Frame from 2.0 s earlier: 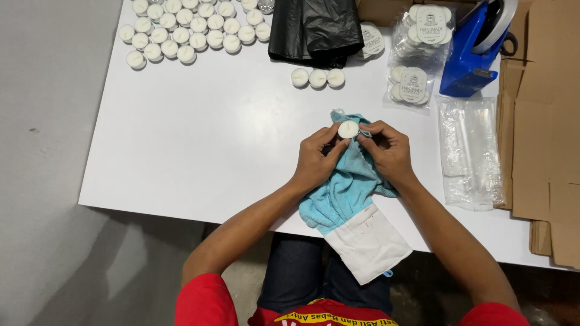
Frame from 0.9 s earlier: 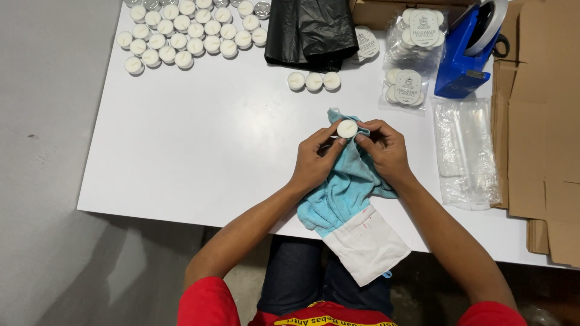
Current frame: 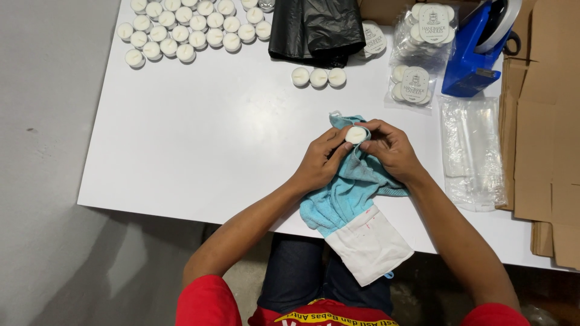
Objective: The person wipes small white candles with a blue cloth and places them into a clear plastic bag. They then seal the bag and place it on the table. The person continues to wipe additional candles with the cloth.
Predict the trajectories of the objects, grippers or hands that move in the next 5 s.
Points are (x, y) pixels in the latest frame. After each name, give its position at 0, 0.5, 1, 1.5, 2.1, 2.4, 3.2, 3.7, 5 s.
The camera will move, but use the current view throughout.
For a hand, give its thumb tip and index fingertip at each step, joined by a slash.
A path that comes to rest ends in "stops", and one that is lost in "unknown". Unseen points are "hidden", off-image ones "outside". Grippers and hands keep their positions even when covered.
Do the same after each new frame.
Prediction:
blue and white cloth: (353, 197) (353, 196) (350, 195) (347, 194) (360, 200) (356, 206) outside (579, 168) (579, 168)
white tealight candle: (355, 135) (353, 133) (322, 104) (280, 78) (285, 75) stops
clear plastic bag: hidden hidden hidden hidden hidden hidden hidden (484, 156) (499, 159)
left hand: (350, 143)/(356, 120) (351, 144)/(350, 121) (327, 116)/(316, 96) (284, 86)/(272, 75) (272, 77)/(261, 67) (264, 80)/(260, 71) (254, 85)/(257, 80) (257, 86)/(262, 84) (257, 87)/(262, 83)
right hand: (358, 143)/(358, 129) (365, 135)/(363, 131) (364, 133)/(365, 129) (358, 137)/(357, 131) (343, 245)/(325, 177) (336, 216)/(342, 195) outside (489, 213)/(491, 211) (488, 199)/(486, 198)

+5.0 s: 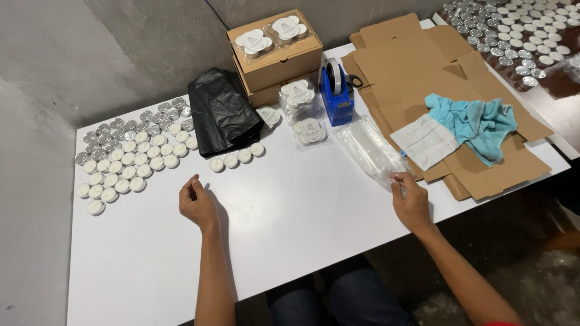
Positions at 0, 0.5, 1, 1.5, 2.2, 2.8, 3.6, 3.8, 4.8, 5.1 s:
white tealight candle: (257, 149) (257, 149) (257, 149) (257, 149) (257, 149) (262, 146) (253, 169) (251, 172) (221, 167) (224, 167)
clear plastic bag: (376, 151) (394, 168) (358, 166) (268, 176) (234, 175) (239, 175) (256, 174) (254, 178) (240, 166) (242, 164)
left hand: (194, 182)/(197, 178) (193, 182)/(196, 178) (232, 177)/(232, 169) (249, 180)/(252, 166) (215, 173)/(216, 169) (214, 172)/(215, 169) (238, 177)/(241, 166) (240, 178)/(245, 165) (215, 176)/(226, 164) (212, 173)/(229, 161)
right hand: (393, 180)/(392, 180) (422, 191)/(418, 188) (370, 170)/(374, 153) (285, 159)/(289, 151) (267, 152)/(265, 143) (263, 157)/(258, 138) (263, 167)/(250, 151) (266, 167)/(260, 164) (267, 141)/(262, 138) (248, 163)/(251, 151)

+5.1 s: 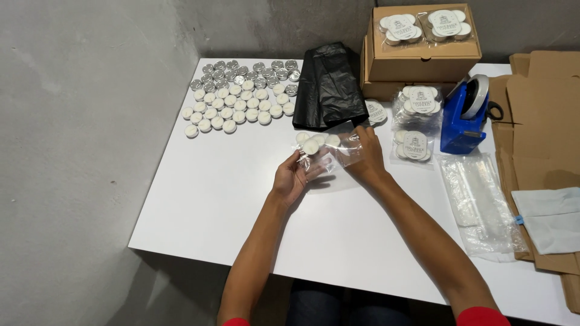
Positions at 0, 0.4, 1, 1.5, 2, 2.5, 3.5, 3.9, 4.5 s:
white tealight candle: (310, 147) (310, 147) (320, 154) (314, 155) (275, 141) (292, 144) (317, 155) (292, 146) (266, 141)
white tealight candle: (333, 141) (372, 123) (345, 156) (323, 170) (288, 150) (303, 157) (322, 171) (301, 160) (277, 153)
white tealight candle: (319, 139) (319, 139) (319, 139) (319, 139) (319, 139) (361, 118) (339, 166) (314, 150) (286, 140)
clear plastic bag: (330, 152) (331, 155) (336, 161) (335, 159) (296, 151) (317, 147) (336, 163) (316, 149) (283, 145)
left hand: (299, 148)/(318, 144) (298, 149)/(316, 144) (309, 153)/(324, 153) (304, 151)/(325, 145) (276, 142)/(282, 132) (291, 144)/(300, 133) (317, 156)/(328, 145) (289, 146)/(302, 136) (260, 140)/(275, 130)
right hand: (334, 153)/(342, 142) (370, 136)/(377, 119) (357, 163)/(347, 145) (360, 142)/(351, 137) (325, 150)/(330, 137) (359, 129)/(363, 109) (357, 157)/(346, 154) (359, 122)/(353, 126) (302, 144)/(317, 135)

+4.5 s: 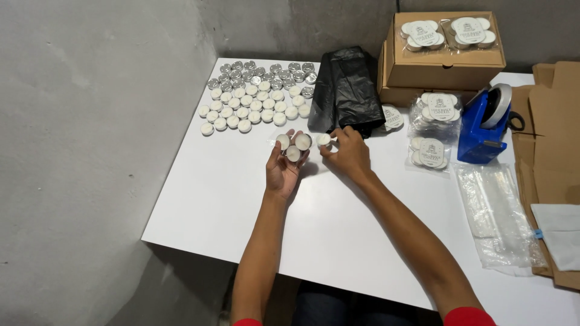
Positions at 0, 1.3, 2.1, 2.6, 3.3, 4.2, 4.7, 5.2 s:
white tealight candle: (324, 140) (340, 152) (357, 176) (358, 181) (365, 184) stops
white tealight candle: (283, 142) (324, 157) (363, 188) (358, 196) stops
white tealight candle: (293, 154) (331, 173) (381, 183) (376, 197) (381, 200) stops
white tealight candle: (303, 142) (347, 168) (376, 170) (377, 182) (384, 185) stops
clear plastic bag: (299, 147) (343, 162) (366, 176) (368, 182) (374, 187) stops
white printed paper label: (391, 118) (391, 118) (391, 118) (391, 118) (391, 118) (389, 110) (397, 125) (381, 150)
left hand: (277, 140)/(292, 131) (327, 158)/(337, 151) (343, 169)/(346, 157) (356, 167)/(366, 158) (360, 171)/(374, 166) (355, 172)/(372, 168) (356, 176)/(374, 169) (358, 176)/(374, 169)
right hand: (318, 147)/(333, 138) (360, 146)/(351, 146) (374, 158)/(373, 151) (383, 167)/(381, 165) (388, 170)/(385, 167) (389, 120)/(398, 107) (408, 129)/(410, 97) (389, 149)/(384, 132)

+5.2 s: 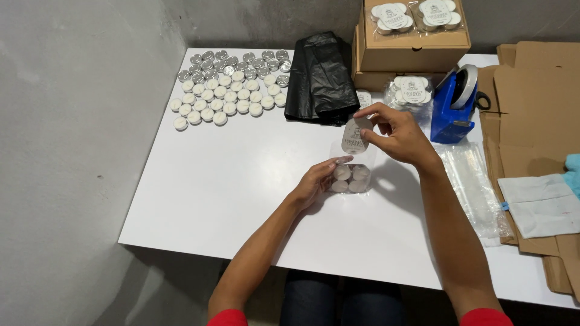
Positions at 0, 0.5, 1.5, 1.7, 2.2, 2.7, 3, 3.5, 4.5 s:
white tealight candle: (342, 172) (342, 174) hidden hidden hidden hidden hidden hidden (347, 191)
white tealight candle: (357, 187) (356, 188) hidden hidden hidden hidden hidden hidden (357, 173)
white tealight candle: (360, 173) (361, 175) hidden hidden hidden hidden hidden hidden (364, 187)
clear plastic bag: (350, 172) (350, 173) (348, 174) (349, 175) (352, 174) (350, 172) (351, 172) (352, 169) (352, 187)
white printed paper label: (356, 135) (352, 164) (349, 178) (349, 178) (351, 179) (349, 177) (349, 177) (351, 174) hidden
left hand: (336, 162)/(352, 155) (338, 163)/(349, 159) (336, 163)/(348, 154) (336, 163)/(349, 154) (334, 162)/(351, 155) (334, 161)/(351, 152) (337, 163)/(352, 153) (339, 159)/(343, 161) (335, 205)/(337, 205)
right hand: (364, 134)/(358, 117) (359, 152)/(351, 149) (356, 162)/(349, 161) (355, 164)/(349, 164) (367, 145)/(371, 140) (361, 156)/(358, 162) (353, 165)/(352, 161) (363, 156)/(360, 163) (377, 197)/(375, 197)

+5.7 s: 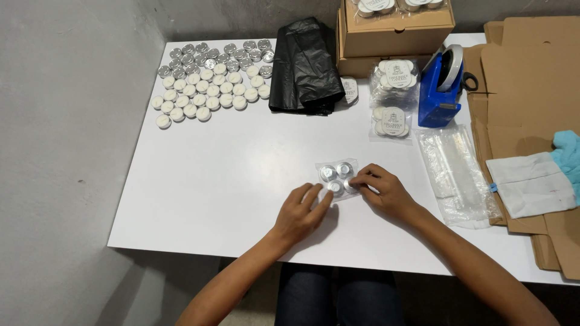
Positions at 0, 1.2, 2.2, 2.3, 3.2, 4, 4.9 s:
white tealight candle: (327, 172) hidden hidden hidden (329, 162) (329, 162) (337, 166)
white tealight candle: (344, 168) hidden hidden hidden (348, 161) (348, 161) (357, 167)
white tealight candle: (351, 185) hidden hidden hidden (341, 177) (341, 176) (348, 183)
clear plastic bag: (338, 180) (346, 172) (329, 159) (329, 164) (337, 172) (339, 172) (346, 178)
left hand: (326, 202)/(332, 193) (339, 180)/(334, 157) (324, 170)/(312, 157) (323, 173)/(320, 166) (330, 181)/(331, 183) (331, 182)/(331, 183) (341, 185)/(339, 188)
right hand: (360, 185)/(351, 184) (356, 170)/(357, 164) (446, 107)/(449, 100) (467, 97)/(470, 95) (455, 103)/(456, 104) (450, 117)/(447, 122) (413, 130)/(409, 129)

